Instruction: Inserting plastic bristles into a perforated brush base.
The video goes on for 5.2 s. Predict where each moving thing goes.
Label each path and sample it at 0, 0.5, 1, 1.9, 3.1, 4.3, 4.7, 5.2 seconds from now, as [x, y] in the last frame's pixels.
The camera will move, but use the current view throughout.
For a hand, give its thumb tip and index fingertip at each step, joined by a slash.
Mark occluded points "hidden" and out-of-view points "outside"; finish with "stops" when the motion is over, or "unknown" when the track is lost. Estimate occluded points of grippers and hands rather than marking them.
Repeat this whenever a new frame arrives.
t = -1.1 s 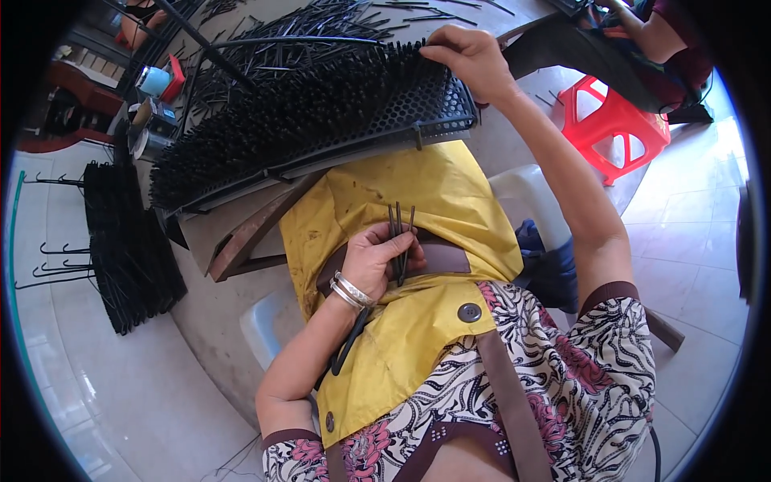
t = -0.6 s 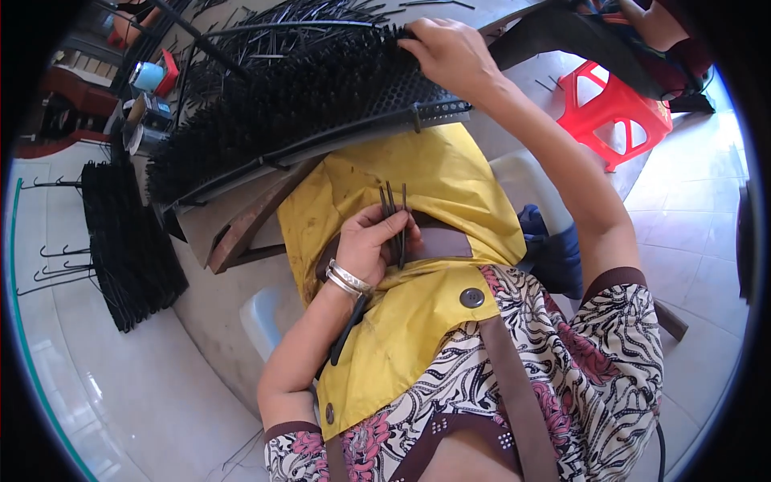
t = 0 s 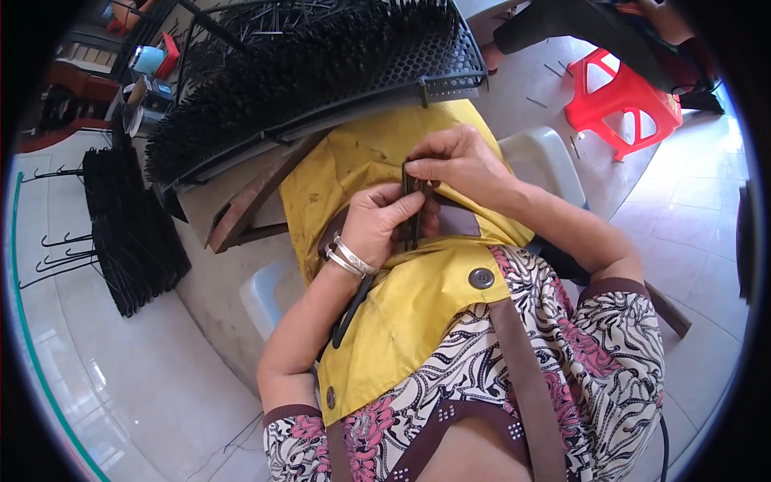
pair of black plastic bristles: [414, 202] [436, 132] [459, 19] outside [427, 1] hidden hidden hidden
left hand: [417, 196]/[427, 196] [400, 187]/[416, 186] [400, 187]/[414, 187] unknown
right hand: [410, 173]/[404, 165] [457, 97]/[452, 90] outside outside outside [421, 10]/[416, 1] [426, 5]/outside [423, 6]/[428, 1]

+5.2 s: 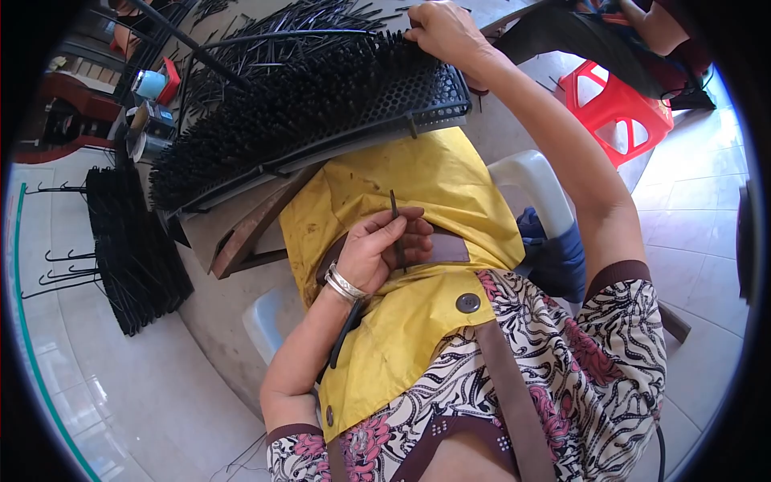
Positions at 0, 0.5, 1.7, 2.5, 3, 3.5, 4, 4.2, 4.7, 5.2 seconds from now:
handful of black plastic bristles: hidden hidden hidden [324, 42] [324, 42] [325, 45] [332, 43] [311, 12] [221, 9] outside
left hand: [398, 219]/[418, 212] [404, 220]/[421, 212] [399, 211]/[412, 204] [311, 31]/[313, 16] [319, 83]/[333, 36] [316, 60]/[314, 48] [319, 52]/[319, 43] [311, 24]/[296, 19] outside outside/[238, 2]
right hand: [410, 33]/[415, 28] [393, 191]/[391, 185] [405, 73]/[400, 69] [481, 136]/[481, 127] [487, 157]/[486, 136] [486, 168]/[486, 149] [483, 173]/[483, 152] [482, 176]/[482, 156] [478, 173]/[482, 158] [477, 171]/[480, 159]

